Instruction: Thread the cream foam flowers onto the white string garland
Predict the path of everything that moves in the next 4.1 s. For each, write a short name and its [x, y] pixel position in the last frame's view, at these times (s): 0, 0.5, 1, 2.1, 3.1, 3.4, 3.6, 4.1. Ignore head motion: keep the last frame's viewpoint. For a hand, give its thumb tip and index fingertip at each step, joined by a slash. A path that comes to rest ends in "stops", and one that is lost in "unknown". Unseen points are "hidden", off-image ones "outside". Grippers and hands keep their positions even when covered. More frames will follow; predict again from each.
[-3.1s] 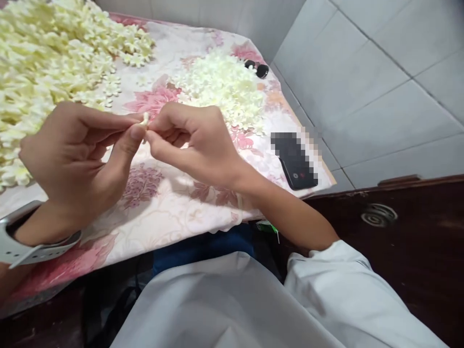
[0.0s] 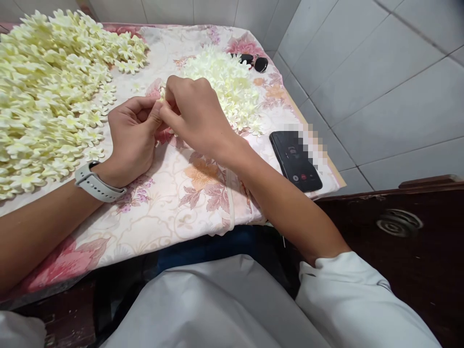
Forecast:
cream foam flower: [162, 95] [163, 107] [161, 107] [157, 104] [116, 110] [105, 114] [102, 117] [85, 106]
left hand: [170, 109]/[163, 107] [182, 110]/[155, 117] [176, 113]/[156, 116] [152, 105]/[148, 110] [113, 104]/[144, 99] [104, 108]/[132, 104] [96, 113]/[128, 102] [108, 122]/[105, 107]
right hand: [165, 102]/[163, 110] [161, 109]/[162, 115] [161, 109]/[173, 117] [184, 103]/[191, 108] [102, 128]/[143, 125] [89, 145]/[128, 130] [78, 140]/[125, 133] [79, 150]/[99, 128]

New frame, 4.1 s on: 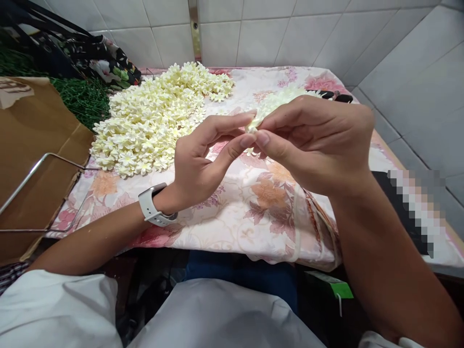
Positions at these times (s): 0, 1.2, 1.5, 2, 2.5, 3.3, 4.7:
cream foam flower: [252, 129] [264, 139] [264, 137] [261, 147] [262, 145] [258, 140] [259, 147]
left hand: [255, 140]/[256, 130] [259, 152]/[262, 145] [249, 160]/[263, 140] [258, 173]/[305, 97] [252, 166]/[281, 124] [246, 164]/[268, 129] [248, 167]/[279, 90]
right hand: [240, 157]/[260, 145] [247, 167]/[265, 156] [246, 169]/[260, 145] [244, 171]/[261, 152] [244, 172]/[261, 152] [258, 164]/[255, 147] [241, 182]/[257, 155]

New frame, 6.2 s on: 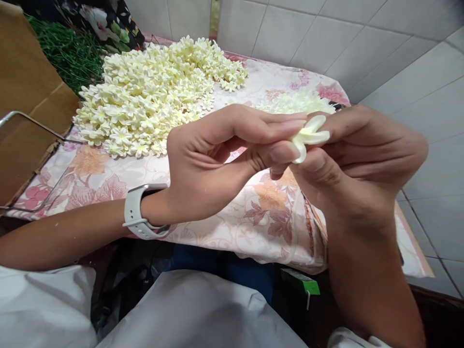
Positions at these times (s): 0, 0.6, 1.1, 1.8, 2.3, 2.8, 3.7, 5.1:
cream foam flower: [308, 136] [308, 133] [316, 133] [289, 118] [312, 109] [286, 99] [299, 111] [257, 124]
right hand: [293, 162]/[310, 142] [289, 159]/[302, 144] [288, 162]/[311, 147] [325, 125]/[304, 147] [324, 106]/[287, 134] [288, 107]/[298, 128] [329, 130]/[293, 139] [247, 133]/[263, 143]

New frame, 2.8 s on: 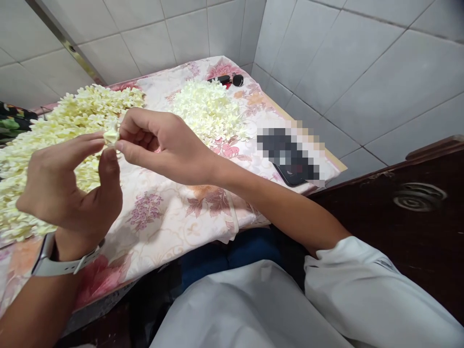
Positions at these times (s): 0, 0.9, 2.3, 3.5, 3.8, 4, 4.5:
cream foam flower: [111, 135] [103, 148] [134, 151] [149, 133] [156, 111] [130, 142] [101, 168]
left hand: [108, 159]/[98, 138] [103, 159]/[105, 157] [133, 152]/[130, 155] [143, 150]/[142, 141] [154, 130]/[163, 125] [126, 148]/[126, 125] [103, 173]/[110, 154]
right hand: [94, 150]/[133, 150] [66, 176]/[134, 159] [137, 159]/[147, 162] [145, 128]/[156, 137] [159, 117]/[163, 124] [121, 156]/[143, 149] [109, 201]/[114, 176]

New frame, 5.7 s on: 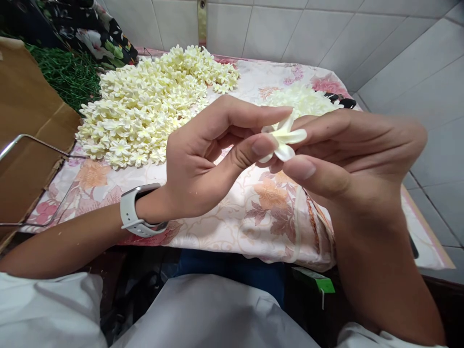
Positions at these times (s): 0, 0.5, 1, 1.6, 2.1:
cream foam flower: [282, 137] [279, 136] [281, 138] [274, 133] [281, 126]
left hand: [298, 149]/[256, 114] [300, 147]/[271, 112] [306, 151]/[267, 119] [269, 146]/[284, 138] [302, 134]/[288, 116]
right hand: [264, 164]/[284, 144] [259, 169]/[282, 148] [264, 168]/[281, 145] [253, 151]/[270, 145] [259, 145]/[269, 152]

